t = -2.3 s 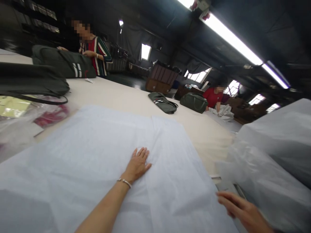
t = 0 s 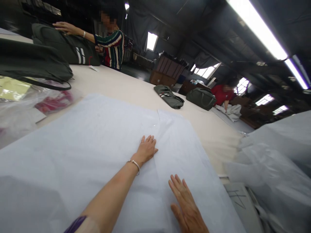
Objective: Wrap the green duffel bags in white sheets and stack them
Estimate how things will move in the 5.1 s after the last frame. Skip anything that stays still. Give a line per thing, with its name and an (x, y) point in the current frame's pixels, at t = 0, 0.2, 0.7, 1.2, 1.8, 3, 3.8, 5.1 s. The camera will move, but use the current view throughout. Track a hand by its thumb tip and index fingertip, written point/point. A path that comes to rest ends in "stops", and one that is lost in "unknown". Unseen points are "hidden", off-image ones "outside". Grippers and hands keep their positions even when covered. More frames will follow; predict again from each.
white wrapping sheet: (126, 165) (126, 165) (126, 165) (126, 165) (126, 165) outside outside outside
left hand: (157, 148)/(158, 142) (161, 138)/(162, 132) (128, 210)/(134, 184) outside unknown
right hand: (170, 203)/(169, 181) (164, 217)/(167, 191) outside/(189, 210) unknown

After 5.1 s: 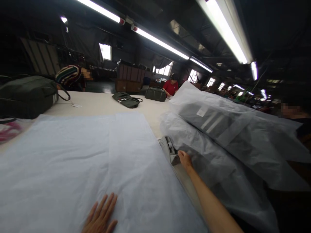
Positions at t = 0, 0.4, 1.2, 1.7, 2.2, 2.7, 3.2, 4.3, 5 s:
piece of clear tape: hidden hidden hidden (175, 155) (169, 163) (100, 157) (103, 158) (97, 166) (97, 166)
left hand: (113, 219)/(116, 199) (115, 221)/(117, 199) (114, 224)/(116, 205) (114, 224)/(118, 204) (114, 226)/(119, 206) (116, 230)/(117, 208) (113, 219)/(117, 209) (119, 220)/(120, 200) outside
right hand: (177, 151)/(177, 152) (174, 152)/(174, 154) (173, 153)/(174, 154) (177, 156)/(178, 156) (166, 160)/(167, 160) (104, 156)/(107, 154) (110, 160)/(114, 156) (124, 203)/(123, 182) outside

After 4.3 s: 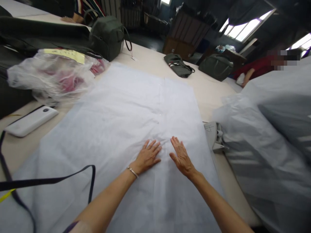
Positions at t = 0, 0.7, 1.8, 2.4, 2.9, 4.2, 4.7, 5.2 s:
white wrapping sheet: (138, 136) (138, 136) (141, 150) (141, 147) (140, 151) (139, 150) stops
piece of clear tape: hidden hidden hidden hidden hidden hidden (223, 143) (226, 159)
left hand: (161, 159)/(162, 148) (149, 185)/(153, 173) outside outside outside unknown
right hand: (169, 153)/(171, 139) (172, 201)/(171, 182) outside (172, 225)/(169, 210) outside/(162, 212) (226, 141)/(224, 144) (224, 142)/(226, 144) (222, 156)/(227, 159)

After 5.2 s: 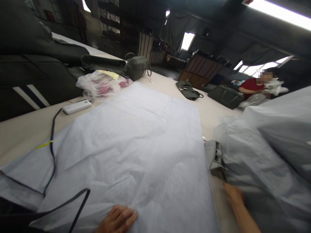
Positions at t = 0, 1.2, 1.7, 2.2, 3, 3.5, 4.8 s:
white wrapping sheet: (138, 149) (138, 149) (138, 149) (138, 149) (138, 149) (137, 139) (137, 140)
piece of clear tape: (224, 180) (150, 154) hidden hidden (156, 143) stops
left hand: outside/(138, 216) (129, 232)/(136, 215) (131, 232)/(138, 217) (128, 193)/(135, 189) (128, 209)/(133, 207) (144, 203)/(144, 206) (142, 186)/(146, 188)
right hand: (220, 177)/(225, 181) (152, 155)/(158, 153) (145, 167)/(149, 154) (144, 154)/(149, 143) (146, 178)/(143, 169) (149, 176)/(145, 168) (150, 179)/(146, 168)

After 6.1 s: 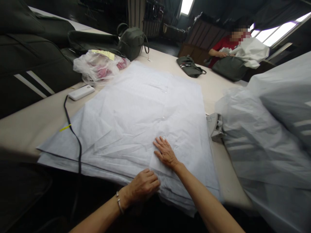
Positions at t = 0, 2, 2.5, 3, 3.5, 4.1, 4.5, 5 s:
piece of clear tape: hidden hidden (170, 156) (151, 161) (151, 159) (150, 164) (151, 165) (151, 162)
left hand: (159, 185)/(157, 188) (150, 175)/(154, 169) (150, 175)/(154, 170) (151, 175)/(152, 173) (150, 175)/(152, 174) (150, 166)/(150, 162) (144, 160)/(145, 163) (145, 159)/(144, 162)

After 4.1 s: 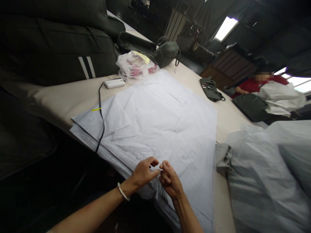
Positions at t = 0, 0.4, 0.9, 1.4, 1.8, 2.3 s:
left hand: (157, 170)/(158, 166) (152, 162)/(153, 165) (153, 161)/(151, 164) (154, 179)/(158, 175) (152, 182)/(156, 175) (153, 180)/(156, 177)
right hand: (164, 164)/(165, 166) (159, 165)/(162, 167) (158, 167)/(159, 166) (158, 166)/(160, 165) (158, 167)/(160, 167) (155, 167)/(157, 164)

